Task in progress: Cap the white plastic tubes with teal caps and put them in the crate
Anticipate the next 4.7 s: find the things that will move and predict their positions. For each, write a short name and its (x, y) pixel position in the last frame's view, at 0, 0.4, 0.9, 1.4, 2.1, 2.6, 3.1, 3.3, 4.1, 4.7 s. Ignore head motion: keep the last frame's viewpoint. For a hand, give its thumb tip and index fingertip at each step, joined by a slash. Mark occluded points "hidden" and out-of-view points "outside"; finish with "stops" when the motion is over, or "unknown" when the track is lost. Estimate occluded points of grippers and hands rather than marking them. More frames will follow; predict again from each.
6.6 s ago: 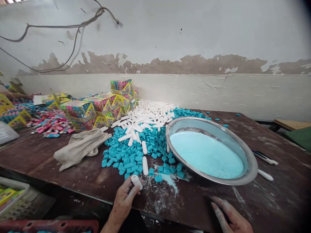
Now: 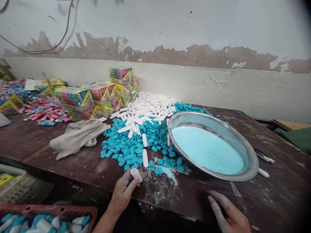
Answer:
white plastic tube: (137, 175) (136, 176) (135, 175) (136, 176) (149, 182) (161, 185) (148, 178) (136, 177) (131, 178) (126, 179)
teal cap: hidden hidden hidden hidden (157, 174) (167, 180) (154, 172) (141, 170) (135, 170) (131, 171)
left hand: (139, 178)/(142, 176) (138, 178)/(142, 176) (137, 177)/(141, 176) (138, 178)/(141, 177) (151, 184)/(150, 191) (162, 188)/(158, 189) (152, 180)/(149, 182) (142, 179)/(139, 180) unknown
right hand: (211, 203)/(208, 193) (160, 158)/(156, 158) (152, 154)/(152, 154) (153, 169)/(151, 165) (158, 174)/(160, 178) (163, 181)/(169, 180) (158, 164)/(158, 166) (156, 148)/(156, 149) (157, 180)/(152, 176) (140, 153)/(139, 152)

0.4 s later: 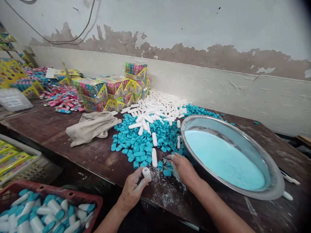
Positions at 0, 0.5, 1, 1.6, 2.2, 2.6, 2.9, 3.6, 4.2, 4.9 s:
white plastic tube: (147, 175) (146, 175) (147, 175) (162, 184) (170, 189) (158, 179) (146, 176) (141, 176) (136, 177) (151, 183)
teal cap: hidden hidden hidden (172, 177) (179, 185) (165, 174) (151, 170) (146, 169) (141, 169) (158, 177)
left hand: (150, 177)/(152, 176) (149, 177)/(152, 176) (149, 178)/(152, 177) (164, 187)/(161, 193) (172, 192)/(167, 191) (162, 181)/(158, 183) (152, 179)/(148, 179) unknown
right hand: (171, 160)/(166, 159) (162, 155)/(162, 155) (162, 170)/(160, 166) (173, 178)/(174, 183) (178, 186)/(183, 186) (171, 167)/(170, 169) (166, 149)/(165, 150) (169, 183)/(164, 178) (150, 152)/(149, 151) (170, 170)/(169, 172)

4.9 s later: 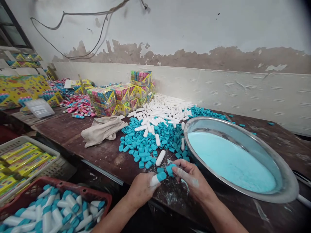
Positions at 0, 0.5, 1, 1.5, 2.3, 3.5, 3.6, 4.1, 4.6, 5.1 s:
white plastic tube: (155, 181) (162, 188) (139, 177) (135, 177) (130, 174) (143, 171) (139, 167) (139, 171) (141, 174) (141, 175)
white plastic tube: (160, 157) (160, 157) (160, 157) (160, 157) hidden (163, 156) (164, 157) (163, 169) stops
teal cap: (161, 176) (170, 184) (144, 170) (139, 170) (133, 167) (145, 163) (142, 160) (141, 165) (143, 169) (143, 169)
teal cap: (171, 170) (179, 182) (169, 182) stops
left hand: (158, 183)/(156, 186) (167, 193)/(163, 194) (147, 180)/(144, 183) (143, 175)/(141, 179) (139, 172)/(138, 176) (155, 168)/(153, 170) (148, 166)/(146, 170) (147, 168)/(146, 171) (150, 170)/(149, 172) (150, 171)/(149, 172)
right hand: (171, 168)/(170, 171) (180, 179)/(179, 182) (172, 180)/(169, 179) unknown

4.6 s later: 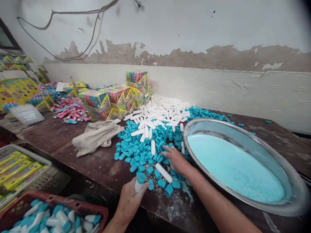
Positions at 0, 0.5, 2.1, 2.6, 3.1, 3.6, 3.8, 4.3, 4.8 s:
white plastic tube: (139, 186) (138, 186) (153, 198) hidden hidden hidden hidden hidden hidden
white plastic tube: (153, 148) (153, 148) (153, 148) (153, 148) (156, 150) (174, 173) (189, 192) (236, 167) (224, 168)
teal cap: (141, 179) (141, 180) (160, 191) hidden hidden hidden hidden hidden hidden
left hand: (148, 181)/(147, 182) (148, 182)/(147, 182) (154, 204)/(151, 198) (67, 225)/(65, 210) (159, 152)/(155, 151) (180, 176)/(178, 181) (197, 195)/(196, 202) (212, 171)/(204, 174) (216, 169)/(209, 173)
right hand: (170, 156)/(161, 152) (165, 154)/(162, 155) (168, 195)/(165, 185) unknown

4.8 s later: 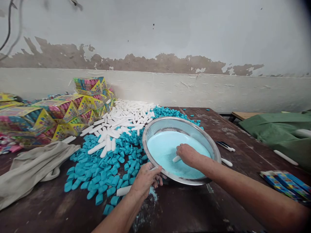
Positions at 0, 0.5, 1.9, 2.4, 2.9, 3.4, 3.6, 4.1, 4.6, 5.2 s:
white plastic tube: (177, 159) (170, 161) (174, 155) (177, 154) (152, 147) (106, 192) (105, 198) (120, 210) (134, 220) (141, 217)
teal cap: hidden hidden hidden hidden hidden hidden hidden (138, 204) (144, 213) (147, 213)
left hand: (164, 166)/(162, 170) (164, 166)/(162, 172) (163, 163)/(159, 169) (176, 154)/(178, 155) (154, 146)/(153, 147) (111, 183)/(114, 185) (112, 190)/(114, 195) (124, 213)/(126, 215) outside/(134, 222) (141, 225)/(141, 219)
right hand: (181, 155)/(180, 158) (176, 163)/(173, 165) (178, 161)/(175, 162) (187, 161)/(176, 144) (185, 161)/(179, 155) (139, 194)/(138, 196) (133, 201)/(134, 198) (141, 206)/(144, 204) (147, 216)/(146, 216) (152, 219)/(149, 214)

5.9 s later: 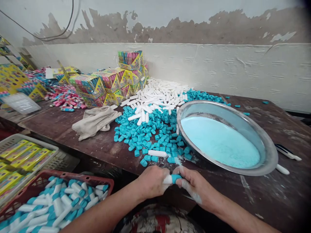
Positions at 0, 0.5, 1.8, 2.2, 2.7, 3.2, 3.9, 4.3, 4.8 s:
white plastic tube: (157, 153) (157, 153) (157, 153) (159, 154) (171, 158) hidden hidden (211, 144) (205, 140)
left hand: (170, 184)/(166, 181) (169, 179)/(169, 177) (90, 183)/(94, 172) (154, 154)/(154, 152) (161, 160)/(163, 152) (160, 165)/(160, 149) (158, 164)/(159, 150) (158, 163)/(161, 150) (170, 157)/(172, 147)
right hand: (175, 179)/(178, 183) (176, 178)/(182, 181) (173, 175)/(167, 165) (171, 163)/(167, 160) (182, 161)/(177, 159) unknown

